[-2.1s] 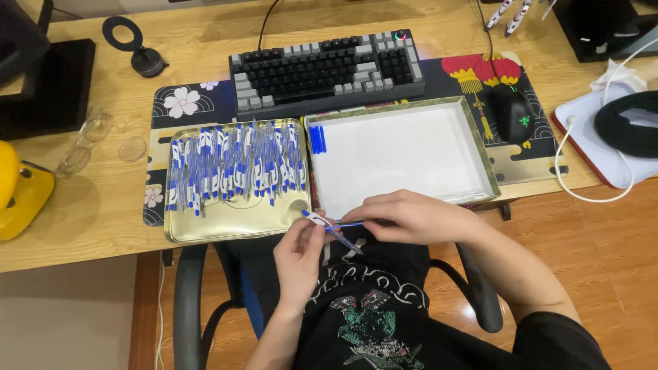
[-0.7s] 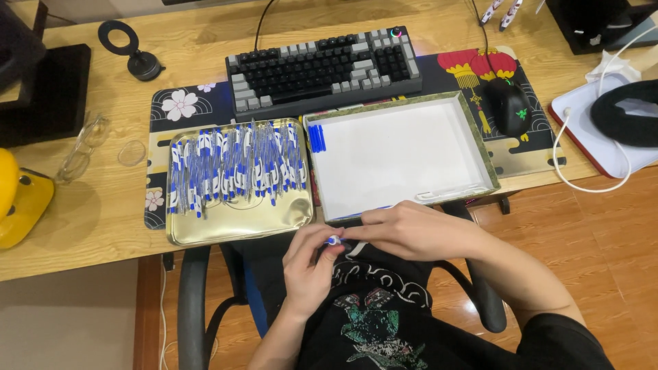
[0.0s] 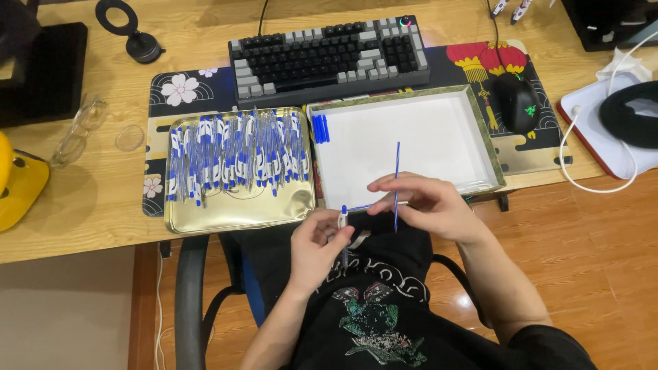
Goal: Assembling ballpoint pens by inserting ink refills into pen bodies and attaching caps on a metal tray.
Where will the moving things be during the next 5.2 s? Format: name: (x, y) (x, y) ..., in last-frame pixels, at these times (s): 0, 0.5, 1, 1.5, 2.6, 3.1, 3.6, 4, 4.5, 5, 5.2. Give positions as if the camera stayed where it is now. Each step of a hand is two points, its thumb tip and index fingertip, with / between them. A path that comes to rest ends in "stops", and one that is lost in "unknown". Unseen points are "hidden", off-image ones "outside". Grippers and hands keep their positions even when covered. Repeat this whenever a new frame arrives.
clear pen barrel with white clip: (343, 228) (352, 227) (348, 225) (364, 232) (358, 239) (321, 214) (340, 188) (377, 137) (389, 166) (486, 62) (475, 81)
thin blue ink refill: (397, 187) (382, 195) (371, 189) (340, 89) (336, 120) (348, 202) (383, 148) (418, 84) (412, 152) (482, 60) (468, 79)
thin blue ink refill: hidden hidden hidden hidden hidden hidden hidden (353, 192) (343, 181) (375, 194) (373, 199)
blue pen plunger cap: (343, 210) (358, 215) (351, 217) (351, 129) (325, 127) stops
left hand: (351, 229)/(341, 213) (363, 233)/(352, 219) (356, 231)/(348, 221) (369, 238)/(372, 225) (369, 246)/(371, 230) (300, 211)/(293, 196) (321, 207)/(331, 196) (344, 217)/(350, 209) (338, 206)/(344, 201) (352, 204)/(356, 196) (354, 202)/(349, 208)
right hand: (397, 212)/(380, 191) (373, 200)/(353, 200) (354, 212)/(348, 205) (342, 113)/(349, 114) (325, 129)/(331, 123) (337, 205)/(333, 196) (357, 173)/(351, 163) (387, 114)/(384, 109) (363, 163)/(348, 148) (462, 77)/(465, 88) (472, 99)/(478, 108)

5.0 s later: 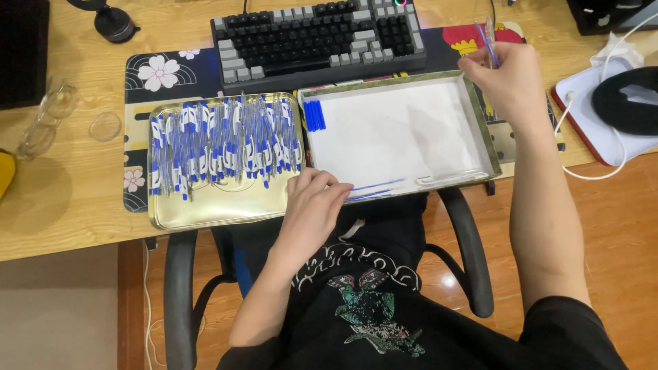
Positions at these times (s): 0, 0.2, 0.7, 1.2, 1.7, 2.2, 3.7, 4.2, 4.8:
clear pen barrel with white clip: (491, 46) (476, 66) (456, 69) (452, 62) (448, 47) (429, 123) (448, 171) stops
thin blue ink refill: (486, 44) (467, 64) (443, 75) (437, 73) (450, 43) (421, 122) (450, 77) (437, 83) (440, 85)
left hand: (349, 196)/(353, 187) (351, 194)/(345, 200) (360, 208)/(356, 204) (358, 209)/(353, 205) (356, 207)/(350, 201) stops
right hand: (464, 62)/(466, 73) (471, 85)/(476, 94) (461, 91)/(469, 85) (448, 79)/(465, 79) (454, 60)/(441, 77) (431, 124)/(424, 124) (452, 92)/(453, 87) (457, 99)/(463, 100) (457, 99)/(463, 100)

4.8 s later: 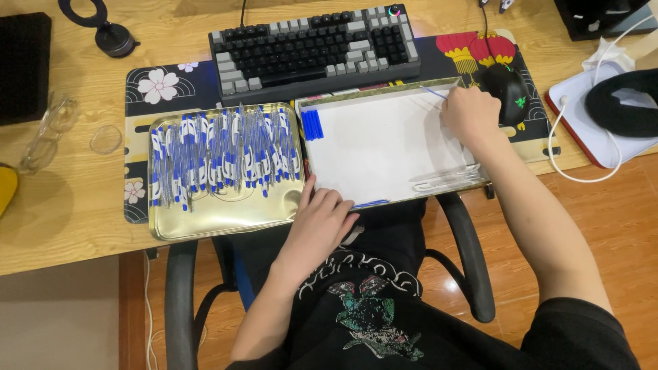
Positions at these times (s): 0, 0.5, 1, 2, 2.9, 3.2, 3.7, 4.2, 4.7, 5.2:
thin blue ink refill: (435, 92) (431, 97) (432, 105) (425, 102) (506, 79) (530, 89) (501, 93) (501, 106) (507, 105) (506, 102)
black computer mouse: (506, 94) (506, 94) (506, 94) (506, 94) (506, 94) (506, 94) (505, 88) (522, 93) stops
left hand: (359, 217)/(350, 206) (358, 217)/(351, 207) (359, 218)/(351, 209) (361, 221)/(350, 210) (239, 173)/(226, 158) (151, 197)/(142, 184) (149, 225)/(149, 201) (161, 216)/(150, 202) (341, 221)/(342, 199) (348, 224)/(341, 197)
right hand: (452, 106)/(458, 107) (447, 107)/(454, 110) (462, 111)/(459, 107) (454, 95)/(452, 95) (492, 80)/(476, 79) (523, 90)/(520, 83) (504, 92)/(514, 68) (509, 102)/(524, 78) stops

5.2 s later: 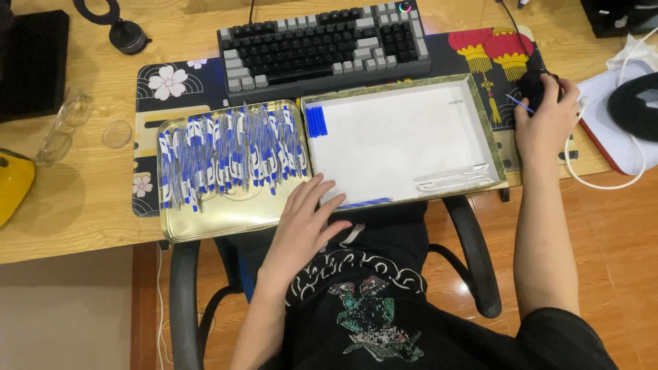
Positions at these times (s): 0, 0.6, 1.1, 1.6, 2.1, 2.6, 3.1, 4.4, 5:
thin blue ink refill: (520, 104) (520, 104) (512, 102) (500, 112) (502, 112) (503, 114) (511, 96) (595, 142) (391, 232)
clear pen barrel with white clip: hidden hidden (245, 154) (247, 180) (348, 262) (334, 226) (336, 235) (346, 230) (337, 222)
blue pen plunger cap: hidden hidden hidden (208, 181) (330, 224) (334, 214) (333, 209) (322, 205) (325, 215)
black computer mouse: (535, 91) (535, 92) (521, 92) (513, 98) (515, 98) (516, 95) (533, 84) (523, 96) (523, 96)
left hand: (349, 226)/(343, 198) (275, 178)/(270, 162) (246, 173)/(242, 158) (205, 192)/(203, 176) (333, 230)/(340, 225) (341, 229)/(354, 216) (336, 228)/(350, 221) (342, 224)/(341, 215) (344, 227)/(335, 210)
right hand: (526, 102)/(543, 77) (526, 103)/(545, 77) (512, 105)/(528, 74) (505, 101)/(515, 76) (501, 101)/(517, 72) (504, 103)/(522, 73) (518, 92)/(533, 65) (602, 113)/(571, 111) (346, 229)/(342, 226)

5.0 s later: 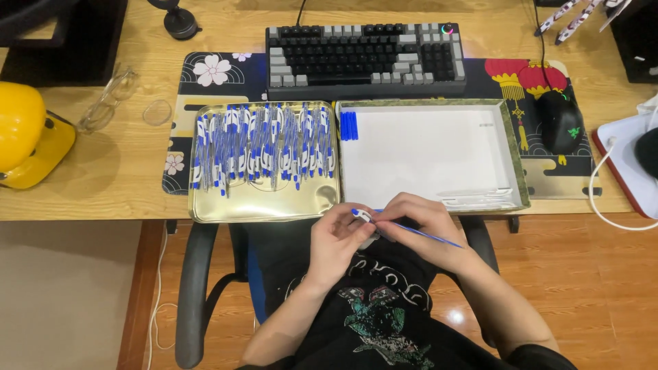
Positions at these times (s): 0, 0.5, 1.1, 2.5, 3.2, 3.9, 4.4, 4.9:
thin blue ink refill: (424, 234) (428, 234) (430, 227) (440, 225) (422, 226) (410, 143) (361, 107) (357, 120)
clear pen barrel with white clip: (368, 219) (368, 217) (371, 227) (397, 241) (371, 238) (354, 233) (367, 241) (366, 237)
blue pen plunger cap: (355, 212) (349, 211) (352, 226) (400, 229) (392, 230) (380, 138) (359, 129) (359, 128)
left hand: (373, 225)/(365, 208) (372, 222)/(364, 206) (377, 231)/(371, 213) (400, 252)/(396, 239) (387, 242)/(386, 243) (376, 230)/(382, 221) (387, 240)/(393, 238) (384, 235)/(390, 232)
right hand: (378, 225)/(375, 222) (388, 228)/(380, 221) (387, 229)/(379, 231) (399, 230)/(393, 229) (389, 227)/(382, 222) (387, 151)/(384, 144) (360, 124)/(365, 113) (361, 142)/(365, 127)

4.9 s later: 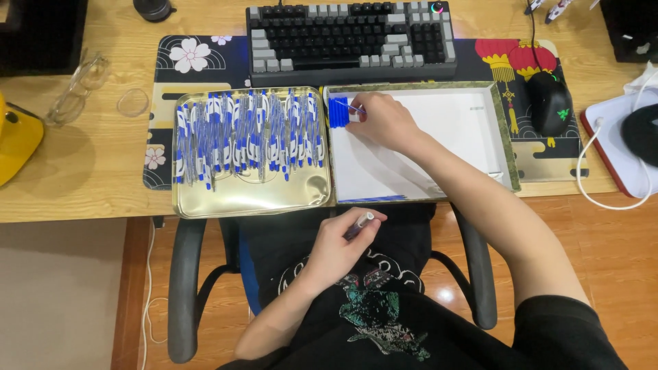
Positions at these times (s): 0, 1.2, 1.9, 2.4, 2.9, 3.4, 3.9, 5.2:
thin blue ink refill: (345, 105) (401, 162) (429, 150) (489, 88) (468, 97) (475, 98) (476, 97) (460, 144)
clear pen barrel with white clip: (359, 226) (358, 162) (407, 137) (484, 81) (467, 91) (473, 85) (474, 83) (455, 148)
thin blue ink refill: hidden hidden (369, 167) (387, 166) (386, 168) (389, 179) (392, 190) (385, 193)
left hand: (377, 223)/(383, 219) (342, 199)/(356, 196) (356, 200)/(366, 194) (355, 183)/(359, 172) (375, 193)/(371, 172) (374, 203)/(373, 186) (376, 200)/(372, 196) (375, 208)/(365, 199)
right hand: (351, 128)/(354, 112) (355, 170)/(353, 164) (390, 140)/(374, 139) (495, 94)/(504, 104) (482, 103)/(495, 107) (489, 101)/(490, 106) (486, 103)/(483, 94) (450, 153)/(447, 147)

